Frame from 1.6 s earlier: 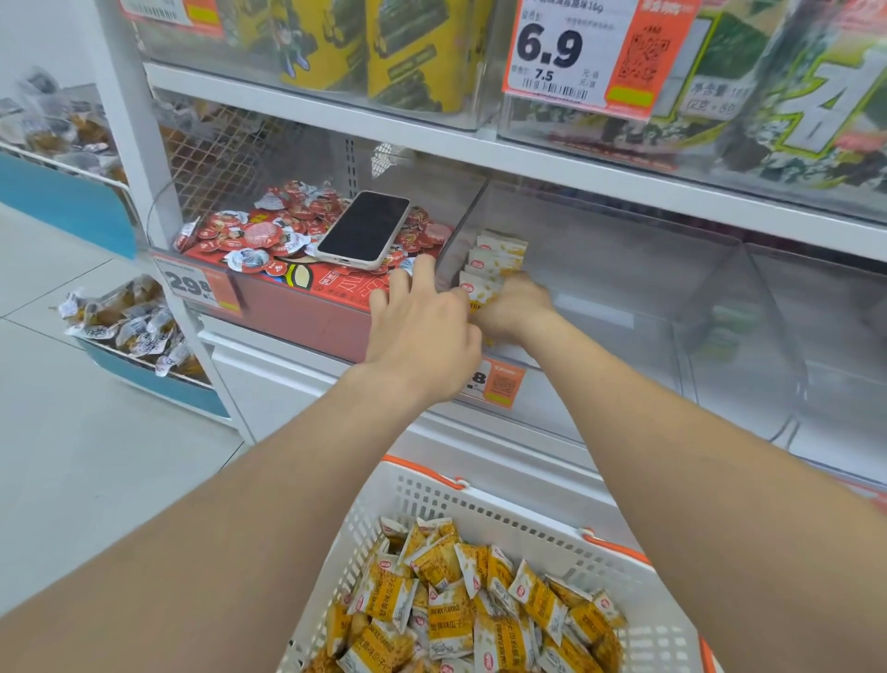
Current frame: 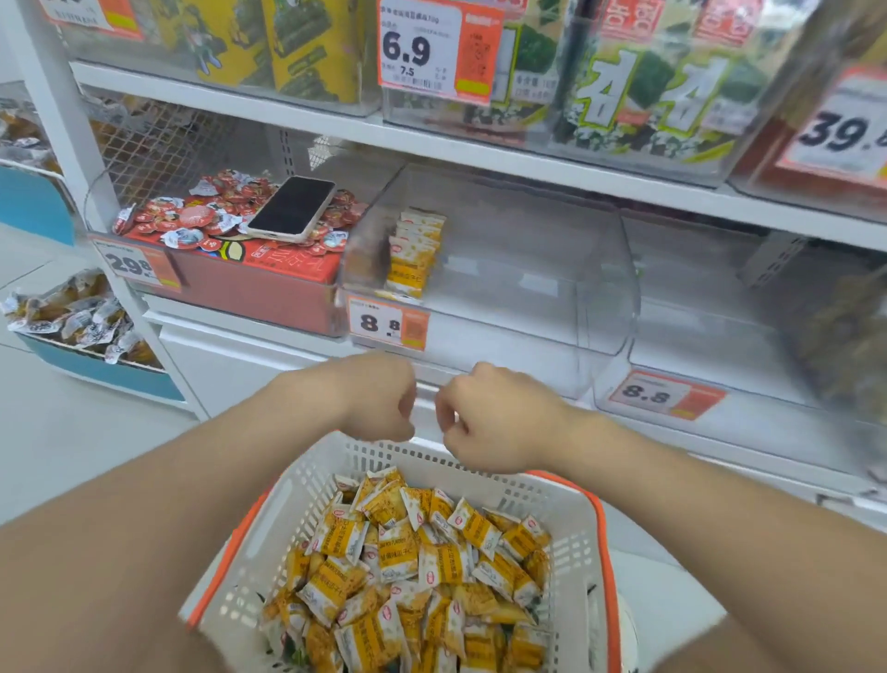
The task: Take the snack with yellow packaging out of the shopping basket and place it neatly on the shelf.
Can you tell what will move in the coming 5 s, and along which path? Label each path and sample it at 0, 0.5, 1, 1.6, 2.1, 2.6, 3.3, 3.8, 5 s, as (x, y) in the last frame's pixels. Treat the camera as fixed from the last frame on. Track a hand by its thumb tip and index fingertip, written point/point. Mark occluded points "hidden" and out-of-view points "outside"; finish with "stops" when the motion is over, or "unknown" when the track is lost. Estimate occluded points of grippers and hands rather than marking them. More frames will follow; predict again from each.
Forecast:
yellow snack packet: hidden hidden hidden (462, 433) (460, 261) (394, 278) (389, 274) (390, 275) (397, 281)

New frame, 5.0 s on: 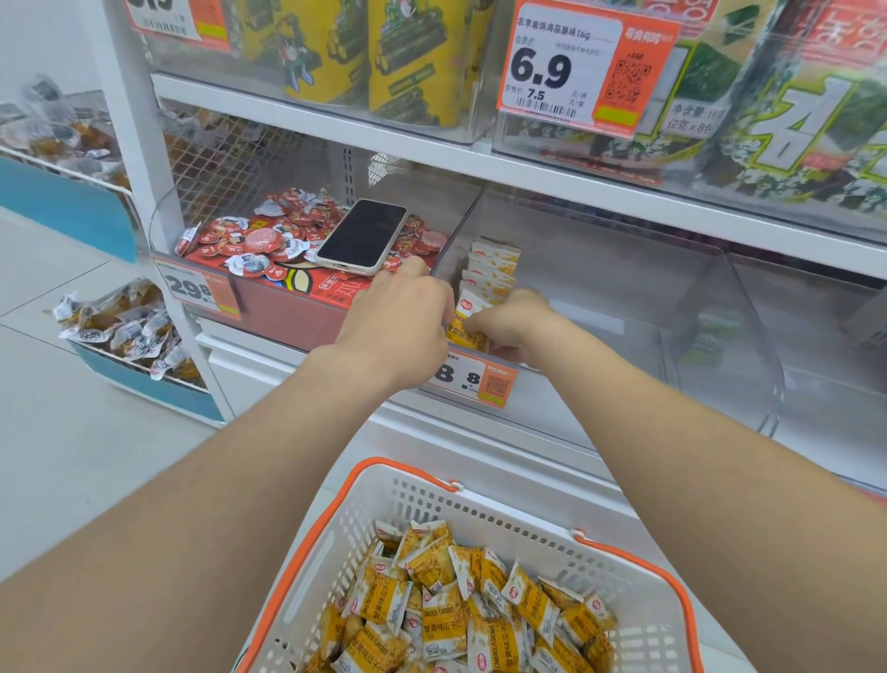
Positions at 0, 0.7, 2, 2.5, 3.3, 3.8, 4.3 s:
yellow snack packet: hidden hidden hidden (610, 510) (563, 321) (470, 322) (467, 325)
left hand: (428, 318)/(448, 315) (428, 315)/(439, 292) outside (594, 482)/(576, 491) (438, 327)/(456, 297) (427, 318)/(450, 295) (438, 313)/(455, 286)
right hand: (458, 324)/(489, 310) (525, 318)/(529, 328) (623, 660)/outside (615, 539)/(595, 467) (557, 329)/(561, 314) (460, 347)/(484, 335) (467, 335)/(499, 300)

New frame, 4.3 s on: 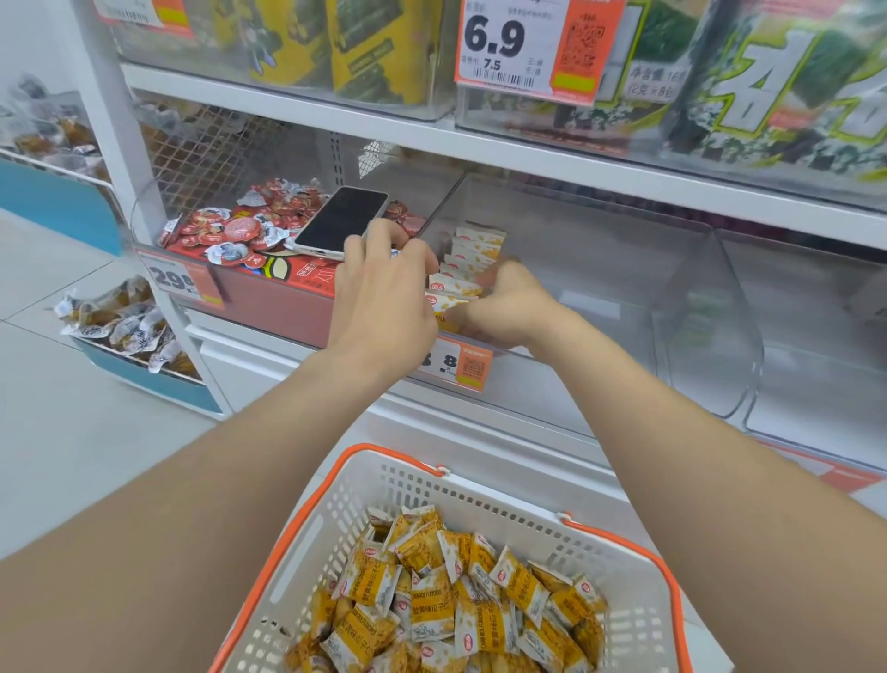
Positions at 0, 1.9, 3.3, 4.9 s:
yellow snack packet: hidden hidden (498, 341) (457, 315)
left hand: (411, 296)/(428, 268) (474, 619)/(479, 628) (446, 301)/(448, 291) (429, 266)/(447, 263)
right hand: (446, 318)/(479, 283) (634, 644)/(636, 660) (497, 349)/(497, 334) (474, 302)/(484, 308)

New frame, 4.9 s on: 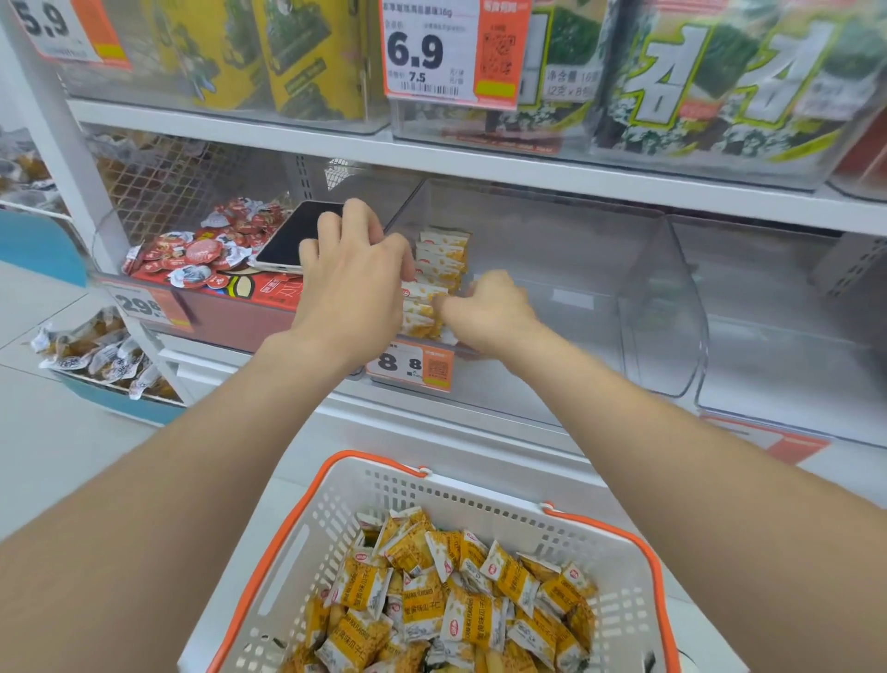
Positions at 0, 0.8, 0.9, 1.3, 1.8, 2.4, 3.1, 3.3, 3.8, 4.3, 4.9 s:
yellow snack packet: hidden hidden hidden hidden (562, 629) (538, 412) (508, 313) (493, 306) (423, 324) (400, 322) (406, 312)
left hand: (385, 273)/(403, 269) (470, 630)/(474, 625) unknown
right hand: (435, 304)/(446, 309) (573, 671)/(567, 672) unknown

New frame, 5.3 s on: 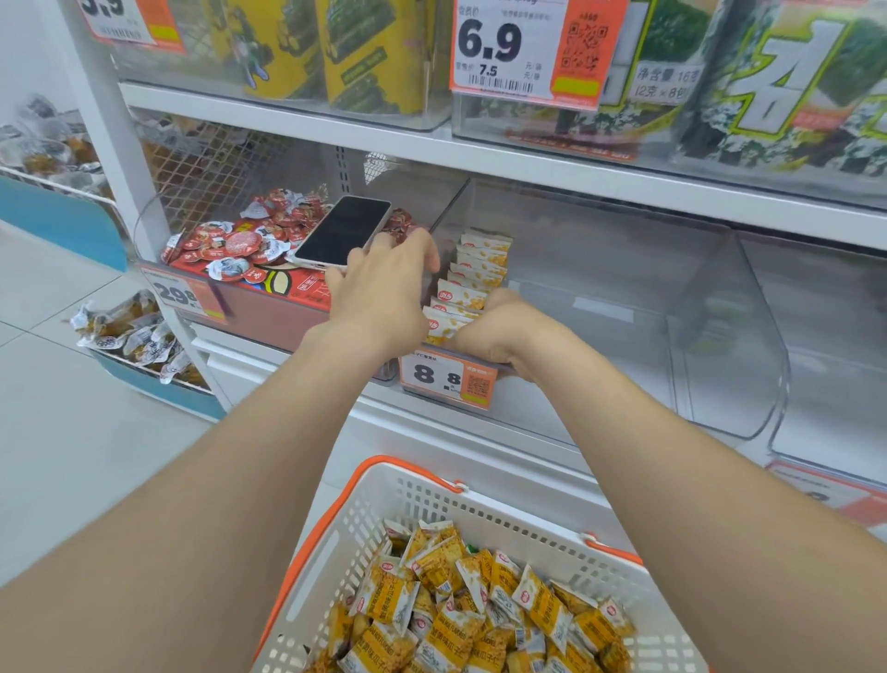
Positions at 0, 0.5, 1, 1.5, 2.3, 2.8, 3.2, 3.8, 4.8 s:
yellow snack packet: (442, 326) (462, 326) (463, 341) (463, 341) (463, 341) (463, 341) hidden hidden hidden
yellow snack packet: hidden hidden hidden hidden hidden (608, 540) (586, 442) (580, 312) (525, 265)
left hand: (404, 314)/(433, 265) (412, 311)/(446, 308) (412, 331)/(441, 328) (466, 600)/(471, 602) (441, 642)/(455, 646) (602, 523)/(589, 484) (579, 386)/(569, 416) (485, 321)/(476, 334) (481, 330)/(469, 338)
right hand: (436, 348)/(450, 333) (443, 352)/(455, 370) (531, 327)/(514, 349) (590, 660)/(594, 659) (598, 653)/outside (612, 573)/(655, 571) (589, 468)/(572, 441) (576, 327)/(575, 322) (535, 287)/(543, 265)

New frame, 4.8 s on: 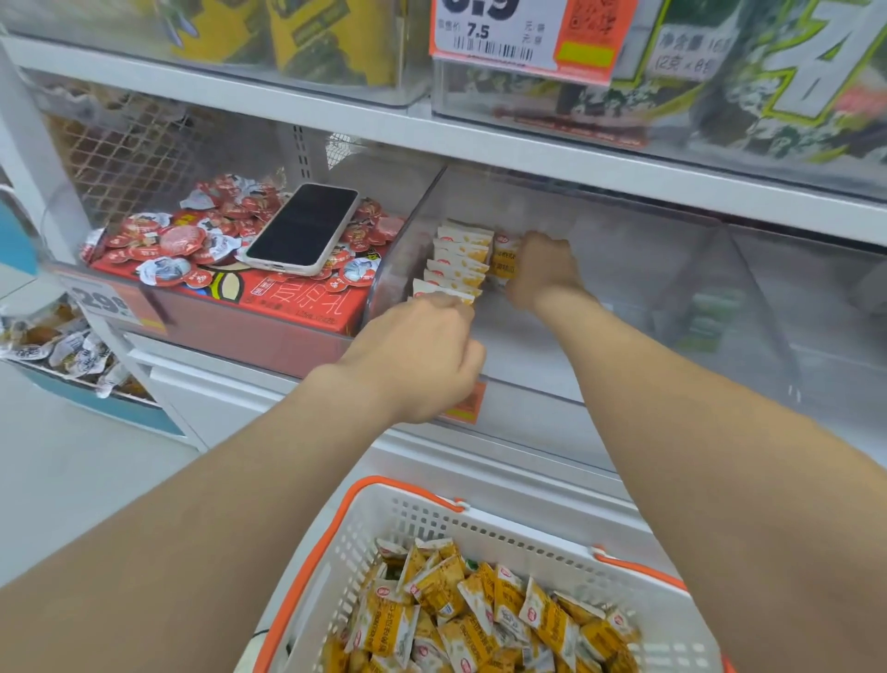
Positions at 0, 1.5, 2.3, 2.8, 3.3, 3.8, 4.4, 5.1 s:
yellow snack packet: hidden hidden (520, 615) (541, 458) (549, 384) (522, 296) (508, 262) (518, 282)
left hand: (466, 339)/(453, 346) (522, 623)/(523, 612) (502, 552)/(516, 539) (505, 389)/(503, 434) (491, 314)/(481, 362) (480, 361)/(468, 361) (475, 355)/(453, 383) (531, 537)/(504, 541)
right hand: (517, 284)/(525, 259) outside/(544, 599) (509, 634)/(516, 584) (524, 457)/(563, 381) (546, 407)/(542, 397) (507, 311)/(526, 304) (499, 275)/(524, 267) (585, 518)/(581, 495)

